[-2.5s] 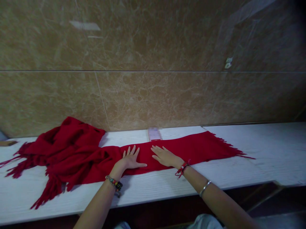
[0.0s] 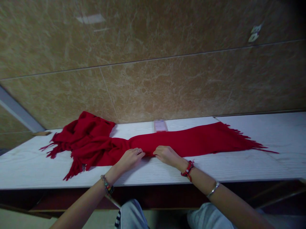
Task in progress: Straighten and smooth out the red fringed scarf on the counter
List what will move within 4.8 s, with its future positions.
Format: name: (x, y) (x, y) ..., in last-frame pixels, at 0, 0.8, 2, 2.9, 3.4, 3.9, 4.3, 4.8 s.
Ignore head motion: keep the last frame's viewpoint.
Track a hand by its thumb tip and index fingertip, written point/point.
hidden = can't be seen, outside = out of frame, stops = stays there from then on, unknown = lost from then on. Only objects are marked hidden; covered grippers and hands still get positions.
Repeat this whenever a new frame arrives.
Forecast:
red fringed scarf: (148, 146) (149, 146) (148, 146) (151, 146) (152, 145) (154, 143) (154, 145) (145, 145)
right hand: (156, 155)/(154, 157) (153, 160)/(149, 160) (154, 160)/(149, 162) (157, 152)/(154, 145) (168, 159)/(164, 151) (165, 159)/(163, 153) (166, 155)/(162, 154) (166, 156)/(163, 155)

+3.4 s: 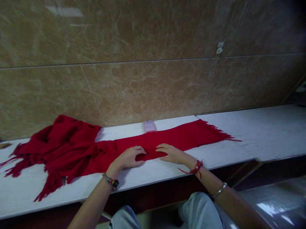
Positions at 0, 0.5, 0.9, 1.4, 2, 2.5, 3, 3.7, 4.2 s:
red fringed scarf: (142, 146) (145, 144) (145, 145) (135, 147) (134, 149) (135, 149) stops
left hand: (142, 161)/(147, 154) (145, 156)/(146, 155) (138, 157)/(140, 157) (102, 158)/(106, 156) (92, 165)/(97, 160) (127, 163)/(129, 158) (129, 158)/(131, 157) (128, 160)/(130, 162) (130, 159)/(130, 162)
right hand: (159, 157)/(154, 150) (156, 158)/(154, 153) (157, 155)/(153, 153) (157, 155)/(154, 155) (157, 154)/(154, 154) (143, 158)/(142, 159) (140, 157)/(140, 158) (139, 160)/(141, 161) (139, 160)/(140, 161)

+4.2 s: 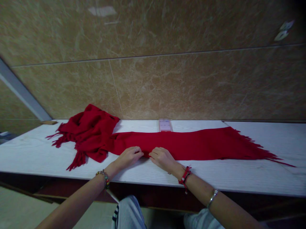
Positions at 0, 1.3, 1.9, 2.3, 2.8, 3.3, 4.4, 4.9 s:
left hand: (143, 155)/(142, 157) (127, 152)/(131, 153) (125, 155)/(128, 155) (128, 157)/(130, 156) (128, 157)/(131, 158) (125, 161)/(137, 158) (138, 147)/(142, 142) (136, 150)/(139, 144)
right hand: (150, 158)/(151, 159) (149, 158)/(147, 159) (142, 158)/(142, 159) (143, 159)/(143, 160) (142, 159)/(143, 161) (144, 162)/(142, 164) (146, 162)/(145, 165) (146, 158)/(144, 158)

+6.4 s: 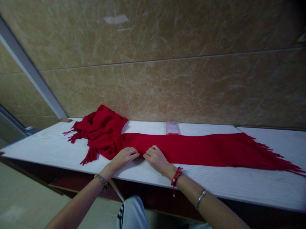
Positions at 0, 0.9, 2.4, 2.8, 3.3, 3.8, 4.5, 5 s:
left hand: (136, 156)/(139, 156) (137, 156)/(138, 157) (137, 159)/(144, 158) (136, 156)/(143, 154) (131, 151)/(140, 145) (133, 149)/(140, 144) (136, 142)/(140, 139) (140, 139)/(141, 136)
right hand: (145, 157)/(146, 159) (145, 156)/(146, 159) (149, 163)/(147, 162) stops

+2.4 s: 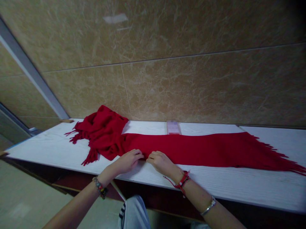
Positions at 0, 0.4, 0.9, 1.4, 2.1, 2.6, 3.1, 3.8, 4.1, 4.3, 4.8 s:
left hand: (138, 159)/(145, 158) (136, 157)/(144, 154) (131, 152)/(140, 145) (133, 149)/(141, 144) (137, 143)/(141, 139) (140, 139)/(141, 136) (142, 139)/(142, 134) (141, 144)/(142, 138) (133, 152)/(137, 145) (134, 151)/(136, 143) (130, 159)/(135, 151)
right hand: (149, 163)/(147, 163) (149, 163)/(148, 164) (149, 163)/(149, 164) (149, 163)/(149, 164) (150, 162)/(149, 164) (150, 162)/(149, 164) (149, 162)/(148, 163) (152, 158)/(150, 150) (146, 153)/(145, 143) (144, 151)/(144, 143) (145, 147)/(145, 139)

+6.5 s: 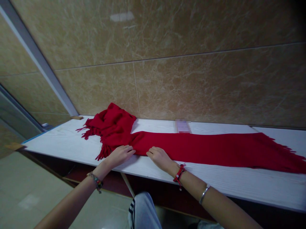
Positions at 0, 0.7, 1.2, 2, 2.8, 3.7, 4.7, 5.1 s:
red fringed scarf: (164, 146) (164, 146) (163, 146) (161, 145) (161, 146) (162, 145) (174, 144) (175, 145)
left hand: (131, 153)/(134, 153) (130, 158)/(139, 156) (135, 166)/(141, 158) (139, 154)/(143, 153) (135, 150)/(136, 154) (136, 149)/(135, 154) (165, 146)/(166, 138) (171, 158)/(175, 150)
right hand: (149, 156)/(148, 156) (150, 158)/(146, 158) (152, 148)/(145, 147) (152, 147)/(143, 147) (150, 140)/(142, 139) (150, 147)/(147, 137) (189, 155)/(187, 144) (192, 161)/(187, 151)

